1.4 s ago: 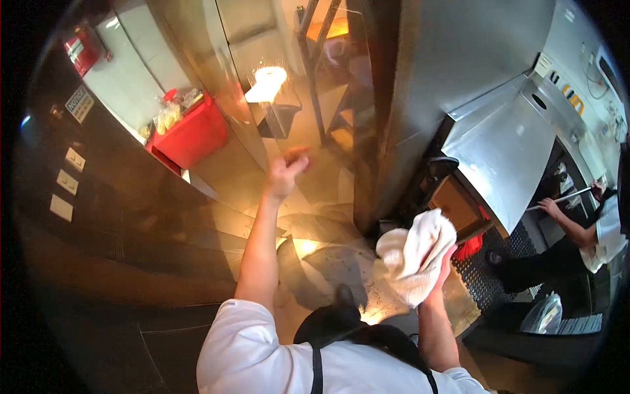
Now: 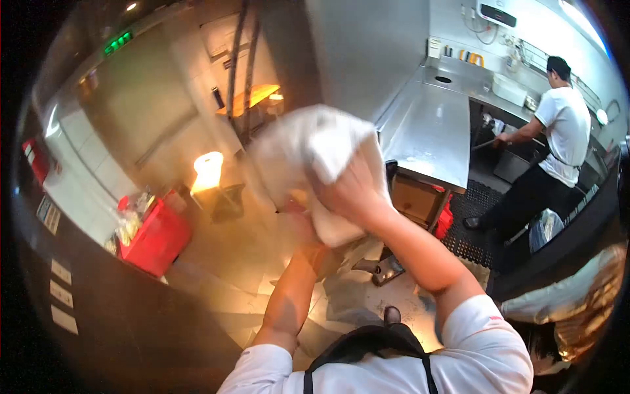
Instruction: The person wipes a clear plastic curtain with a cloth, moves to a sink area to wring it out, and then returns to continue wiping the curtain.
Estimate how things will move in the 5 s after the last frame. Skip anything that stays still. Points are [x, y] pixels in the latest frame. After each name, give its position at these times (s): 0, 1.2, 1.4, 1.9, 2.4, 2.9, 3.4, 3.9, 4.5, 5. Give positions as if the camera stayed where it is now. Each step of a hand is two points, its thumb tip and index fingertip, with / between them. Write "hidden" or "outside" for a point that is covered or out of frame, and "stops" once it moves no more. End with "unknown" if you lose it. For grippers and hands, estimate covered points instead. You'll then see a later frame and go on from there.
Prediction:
white cloth: [320, 158] [266, 87] [285, 39] [387, 59] [295, 44] [357, 218] [401, 272] [435, 265] [463, 252] [489, 285]
clear plastic curtain strip: [315, 197] [283, 150] [276, 128] [261, 152] [290, 160] [322, 171] [369, 220] [405, 239] [436, 239] [453, 273]
left hand: [277, 194]/[307, 160] [236, 169]/[260, 123] [255, 158]/[261, 116] [220, 177]/[213, 152] [262, 172]/[233, 151] [297, 166]/[261, 147] [354, 257]/[345, 234] [404, 268]/[400, 253] [451, 271]/[440, 262] [476, 313]/[472, 305]
right hand: [313, 188]/[305, 167] [258, 103]/[256, 88] [297, 6]/[283, 12] [394, 32]/[370, 20] [281, 26]/[270, 34] [356, 229]/[348, 219] [399, 279]/[396, 271] [433, 271]/[430, 264] [465, 257]/[460, 254] [489, 284]/[485, 281]

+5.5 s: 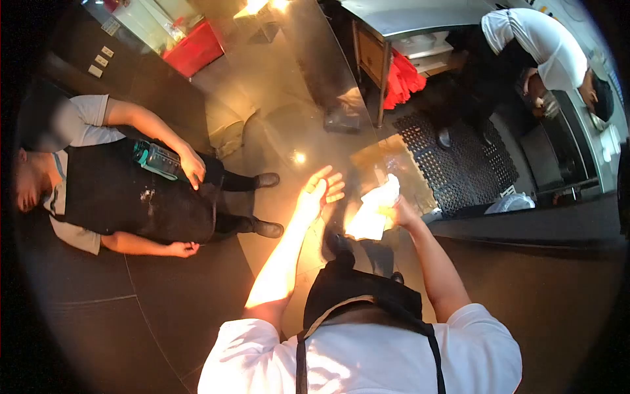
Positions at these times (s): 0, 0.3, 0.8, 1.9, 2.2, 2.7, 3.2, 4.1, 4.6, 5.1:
white cloth: [374, 209] [417, 263] [436, 313] [412, 122] [391, 104] [306, 91] [280, 108] outside outside [291, 27]
clear plastic curtain strip: [330, 113] [383, 155] [363, 160] [297, 85] [296, 69] [297, 48] [296, 38] outside [286, 7] [303, 4]
left hand: [324, 180]/[329, 167] [377, 215]/[374, 194] [371, 228]/[365, 206] [298, 156]/[308, 136] [315, 127]/[315, 114] [308, 111]/[310, 103] [265, 112]/[274, 108] outside outside [296, 20]/[293, 18]
right hand: [377, 210]/[373, 201] [417, 265]/[416, 257] [434, 308]/[433, 303] [442, 123]/[417, 106] [415, 106]/[400, 91] [293, 91]/[293, 91] [317, 52]/[322, 57] [323, 63]/[328, 69] [320, 69]/[322, 75] [338, 62]/[339, 69]

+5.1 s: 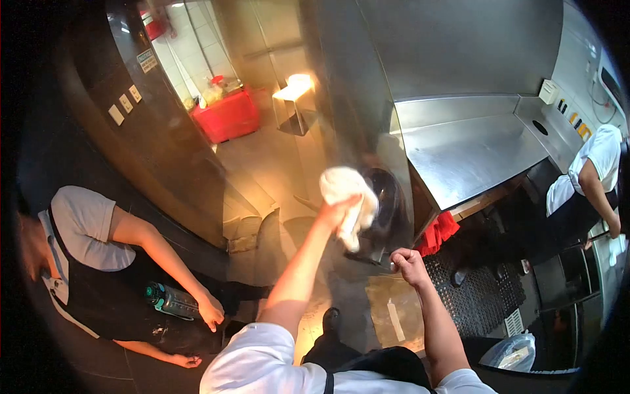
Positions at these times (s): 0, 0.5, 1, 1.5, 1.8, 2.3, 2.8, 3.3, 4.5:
white cloth: [349, 202] [370, 286] [341, 263] [356, 148] [362, 239] [397, 321] [367, 267] [363, 276] [329, 249]
clear plastic curtain strip: [366, 158] [371, 181] [370, 186] [366, 179] [358, 175] [384, 230] [356, 204] [339, 193] [312, 189]
left hand: [358, 195]/[354, 184] [385, 294]/[371, 278] [324, 249]/[344, 247] [300, 123]/[345, 113] [337, 231]/[360, 227] [386, 303]/[401, 302] [303, 243]/[352, 222] [263, 210]/[305, 188] [322, 233]/[368, 201]
right hand: [392, 255]/[391, 262] [408, 247]/[408, 254] [421, 266]/[421, 273] [394, 249]/[397, 260] [389, 250]/[389, 258] [421, 271]/[418, 279] [445, 273]/[409, 286] [386, 242]/[357, 245] [319, 289]/[328, 251]

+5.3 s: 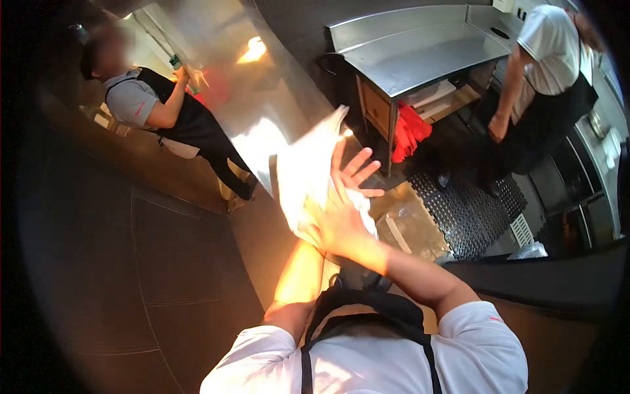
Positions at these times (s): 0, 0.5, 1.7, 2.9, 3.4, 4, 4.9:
white cloth: [310, 172] [326, 229] [406, 280] [456, 280] [368, 339] [368, 331] [426, 314]
clear plastic curtain strip: [276, 133] [272, 180] [359, 246] [399, 312] [382, 306] [363, 298] [371, 331]
left hand: [310, 162]/[346, 139] [296, 213]/[340, 196] [355, 272]/[408, 262] [360, 339]/[428, 302] [360, 319]/[407, 284] [341, 319]/[383, 288] [348, 356]/[404, 318]
right hand: [311, 213]/[316, 183] [326, 249]/[330, 230] [389, 290]/[394, 280] [435, 314]/[437, 302] [360, 364]/[361, 356] [378, 342]/[382, 334] [398, 338]/[403, 336]

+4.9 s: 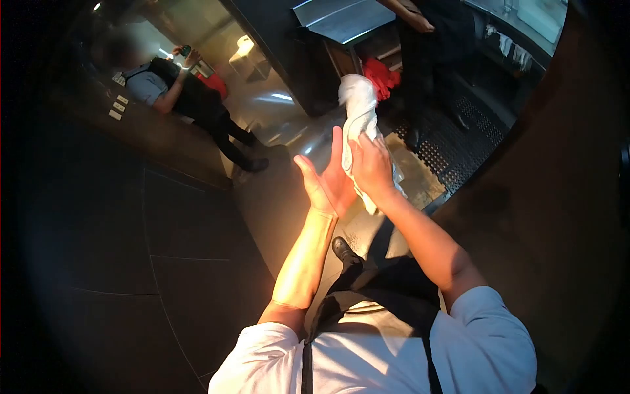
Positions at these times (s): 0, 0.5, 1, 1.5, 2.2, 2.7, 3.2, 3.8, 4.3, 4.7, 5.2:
white cloth: [360, 123] [358, 160] [378, 189] [361, 213] [337, 219] [324, 174] [349, 187] [274, 185] [272, 170] [276, 158] [282, 127]
clear plastic curtain strip: [305, 128] [311, 130] [300, 136] [294, 133] [279, 129] [272, 120] [292, 136] [260, 133] [259, 132] [251, 131] [253, 102]
left hand: [289, 156]/[341, 129] [326, 163]/[338, 143] [339, 208]/[347, 191] [326, 214]/[308, 214] [327, 187]/[331, 183] [314, 182]/[315, 168] [315, 191]/[321, 176] [264, 170]/[278, 148] [246, 160]/[280, 129] [236, 152]/[267, 121] [244, 146]/[268, 124]
right hand: [345, 159]/[351, 158] [347, 181]/[345, 170] [403, 158]/[372, 158] [354, 208]/[353, 203] [327, 227]/[328, 221] [316, 196]/[318, 192] [333, 160]/[331, 169] [286, 185]/[280, 165] [271, 171]/[271, 163] [276, 170]/[277, 160] [266, 159]/[268, 159]

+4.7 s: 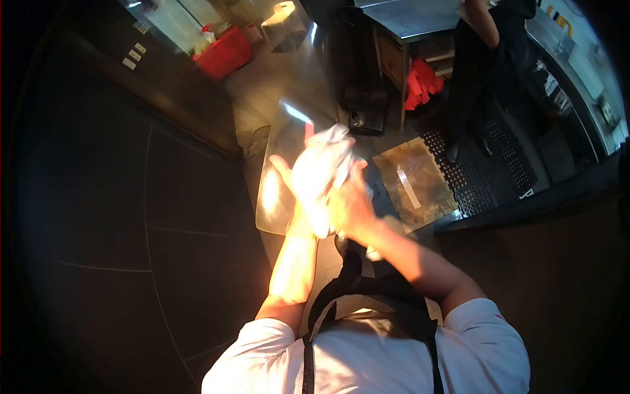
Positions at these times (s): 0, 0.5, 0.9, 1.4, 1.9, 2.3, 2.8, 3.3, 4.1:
white cloth: [322, 175] [334, 135] [361, 157] [371, 177] [349, 193] [344, 167] [375, 173] [364, 152] [312, 143]
clear plastic curtain strip: [295, 133] [305, 96] [324, 101] [328, 92] [317, 92] [320, 82] [329, 94] [324, 81] [283, 91]
left hand: [272, 157]/[318, 124] [285, 151]/[318, 128] [307, 178]/[336, 141] [360, 187]/[367, 164] [333, 159]/[339, 153] [320, 168]/[340, 159] [341, 151]/[364, 145] [347, 154]/[378, 147] [309, 136]/[334, 127]
right hand: [321, 191]/[322, 176] [308, 171]/[309, 169] [338, 170]/[336, 163] [361, 182]/[357, 170] [336, 198]/[336, 183] [340, 183]/[345, 163] [363, 167]/[357, 168] [361, 181]/[362, 170] [330, 149]/[340, 138]

